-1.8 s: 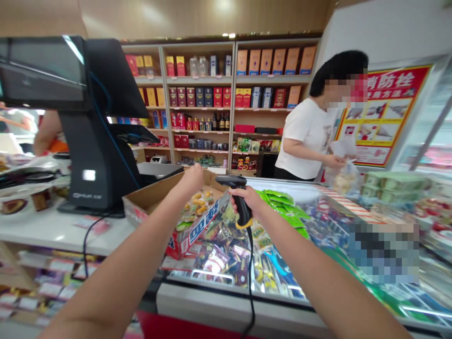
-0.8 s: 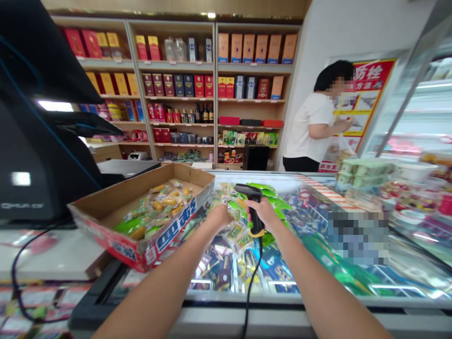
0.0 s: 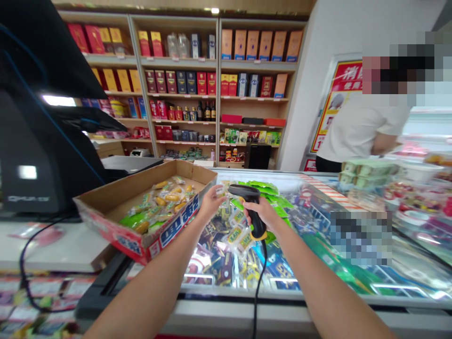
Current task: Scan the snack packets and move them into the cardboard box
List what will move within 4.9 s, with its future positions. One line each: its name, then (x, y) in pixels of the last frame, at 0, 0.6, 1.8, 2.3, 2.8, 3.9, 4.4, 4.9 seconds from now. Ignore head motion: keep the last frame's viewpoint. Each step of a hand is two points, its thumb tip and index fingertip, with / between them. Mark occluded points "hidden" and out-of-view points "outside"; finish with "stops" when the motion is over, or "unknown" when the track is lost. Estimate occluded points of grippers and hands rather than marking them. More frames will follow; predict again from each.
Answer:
black and yellow barcode scanner: (251, 207) (251, 208) (247, 204) (204, 194) (258, 199) (253, 209) (253, 210) (240, 199)
clear-wrapped yellow snack packet: (224, 192) (223, 192) (218, 184) (172, 175) hidden hidden hidden hidden
clear-wrapped yellow snack packet: hidden hidden hidden hidden (236, 231) (225, 195) (226, 194) (210, 176)
left hand: (229, 198)/(224, 189) (231, 196)/(227, 189) (219, 187)/(218, 184) (176, 174)/(170, 168) (239, 239)/(232, 225) (231, 202)/(227, 188) (231, 202)/(226, 188) (211, 181)/(212, 178)
right hand: (243, 204)/(243, 205) (242, 206)/(243, 209) (236, 202)/(238, 205) (193, 189)/(197, 193) (249, 194)/(251, 196) (243, 206)/(246, 209) (242, 207)/(246, 210) (230, 196)/(231, 198)

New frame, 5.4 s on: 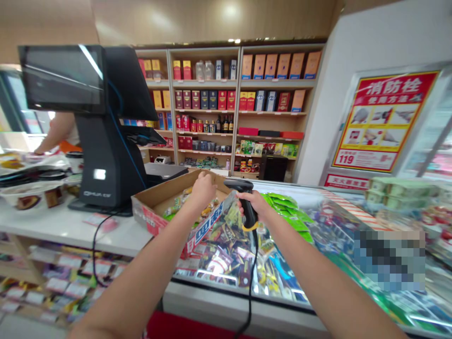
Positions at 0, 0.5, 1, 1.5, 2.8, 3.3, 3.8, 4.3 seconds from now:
black and yellow barcode scanner: (244, 200) (282, 212) (283, 215) (282, 214) (277, 222) (276, 222) (254, 206) (256, 203)
clear-wrapped yellow snack packet: (267, 248) (266, 247) (264, 224) (271, 233) (249, 206) (248, 205) (226, 183) hidden
left hand: (214, 185)/(213, 183) (271, 250)/(263, 241) (263, 219)/(251, 215) (264, 238)/(277, 241) (254, 213)/(250, 201) (253, 213)/(250, 201) (222, 190)/(224, 181) (229, 195)/(235, 185)
right hand: (236, 195)/(238, 198) (273, 206)/(274, 208) (274, 209)/(273, 211) (274, 209)/(273, 211) (267, 218)/(267, 219) (267, 218)/(268, 220) (244, 202)/(247, 205) (248, 198)/(251, 201)

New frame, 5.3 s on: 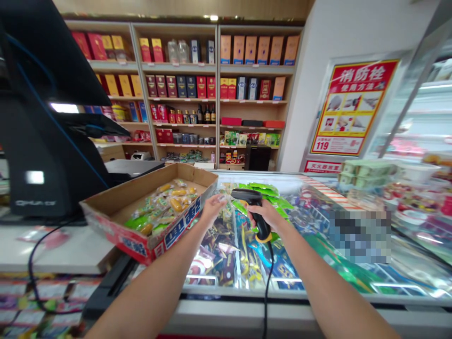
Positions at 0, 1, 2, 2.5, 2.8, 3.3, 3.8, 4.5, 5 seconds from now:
black and yellow barcode scanner: (255, 210) (253, 212) (245, 202) (254, 204) (252, 206) (247, 212) (241, 212) (229, 222) (226, 226)
clear-wrapped yellow snack packet: hidden hidden hidden (224, 198) (221, 201) (219, 197) (212, 193) (192, 187) (188, 186)
left hand: (229, 202)/(225, 198) (232, 200)/(228, 200) (225, 199)/(224, 196) (227, 207)/(224, 203) (219, 207)/(220, 210) (222, 208)/(219, 197) (219, 202)/(217, 196) (198, 191)/(194, 182) (196, 189)/(192, 180)
right hand: (245, 207)/(247, 210) (243, 211)/(244, 211) (236, 200)/(238, 202) (246, 201)/(245, 201) (242, 204)/(242, 205) (237, 210)/(239, 210) (230, 208)/(232, 209) (216, 224)/(224, 227) (212, 224)/(219, 227)

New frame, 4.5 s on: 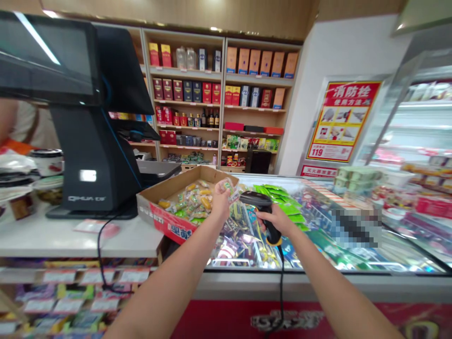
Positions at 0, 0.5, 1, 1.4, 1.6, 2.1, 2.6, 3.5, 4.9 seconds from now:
black and yellow barcode scanner: (265, 214) (262, 217) (231, 208) (252, 208) (273, 214) (299, 216) (296, 221) (297, 224) (263, 203)
clear-wrapped yellow snack packet: (227, 186) (225, 185) (179, 172) hidden hidden hidden hidden hidden hidden
green snack packet: hidden hidden hidden hidden hidden (280, 206) (274, 208) (264, 211) hidden
left hand: (233, 189)/(227, 182) (232, 188)/(227, 181) (181, 172)/(179, 165) (223, 178)/(222, 171) (249, 197)/(250, 196) (287, 209)/(288, 210) unknown
right hand: (256, 215)/(260, 218) (252, 216)/(255, 218) (222, 207)/(226, 210) (243, 204)/(245, 206) (264, 209)/(266, 211) (290, 211)/(291, 214) (286, 215)/(287, 217) (287, 221)/(289, 223) (256, 201)/(254, 201)

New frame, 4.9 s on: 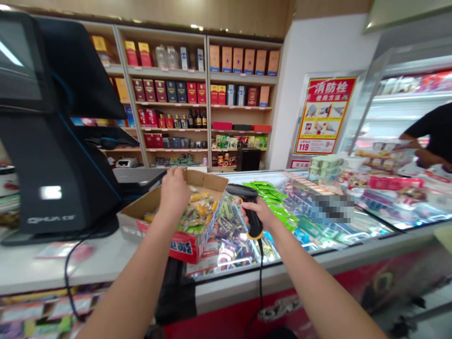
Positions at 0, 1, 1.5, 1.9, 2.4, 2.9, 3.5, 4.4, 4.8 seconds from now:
black and yellow barcode scanner: (249, 206) (280, 219) (273, 220) (273, 220) (265, 212) (217, 206) (284, 213) (279, 223) (277, 221)
clear-wrapped yellow snack packet: hidden (244, 206) (247, 203) (247, 201) (237, 191) hidden hidden hidden hidden
green snack packet: hidden hidden hidden hidden hidden hidden (258, 208) (246, 204) (247, 202)
left hand: (185, 183)/(188, 170) (250, 206)/(247, 203) (252, 206)/(247, 198) (254, 207)/(248, 200) (241, 197)/(241, 187) (174, 190)/(170, 172) (261, 212)/(260, 210) (243, 202)/(238, 200) (244, 200)/(241, 198)
right hand: (242, 205)/(241, 205) (272, 214)/(271, 217) (265, 216)/(268, 221) (264, 216)/(268, 222) (256, 208)/(256, 210) (208, 205)/(212, 209) (278, 209)/(278, 210) (272, 216)/(272, 220) (271, 216)/(271, 220)

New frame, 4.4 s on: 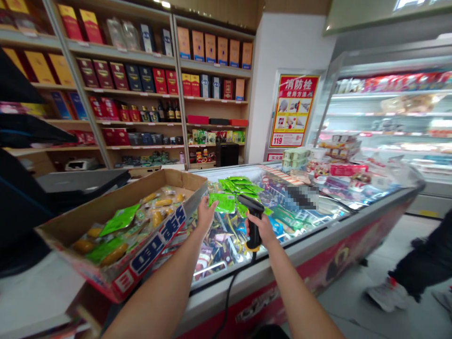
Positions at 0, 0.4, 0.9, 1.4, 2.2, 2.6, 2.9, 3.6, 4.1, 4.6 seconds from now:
black and yellow barcode scanner: (254, 219) (252, 218) (252, 218) (238, 208) (243, 205) (244, 209) (237, 203) (230, 204) (216, 213) (215, 216)
red and blue cardboard box: (127, 231) (127, 231) (127, 231) (127, 231) (127, 224) (125, 212) (126, 217) stops
green snack packet: (222, 202) (223, 200) (224, 200) (194, 181) (123, 201) stops
left hand: (218, 200)/(213, 199) (219, 199)/(215, 197) (219, 199)/(216, 197) (185, 185)/(184, 178) (178, 215)/(184, 216) (172, 200)/(174, 201) (196, 202)/(200, 204) (211, 207)/(208, 204) (205, 203)/(202, 192) (205, 204)/(203, 194)
right hand: (247, 214)/(247, 217) (245, 214)/(246, 217) (245, 214)/(246, 217) (232, 206)/(230, 206) (236, 202)/(235, 201) (238, 205)/(237, 205) (232, 197)/(231, 199) (225, 201)/(225, 201) (209, 208)/(211, 210) (208, 213)/(212, 220)

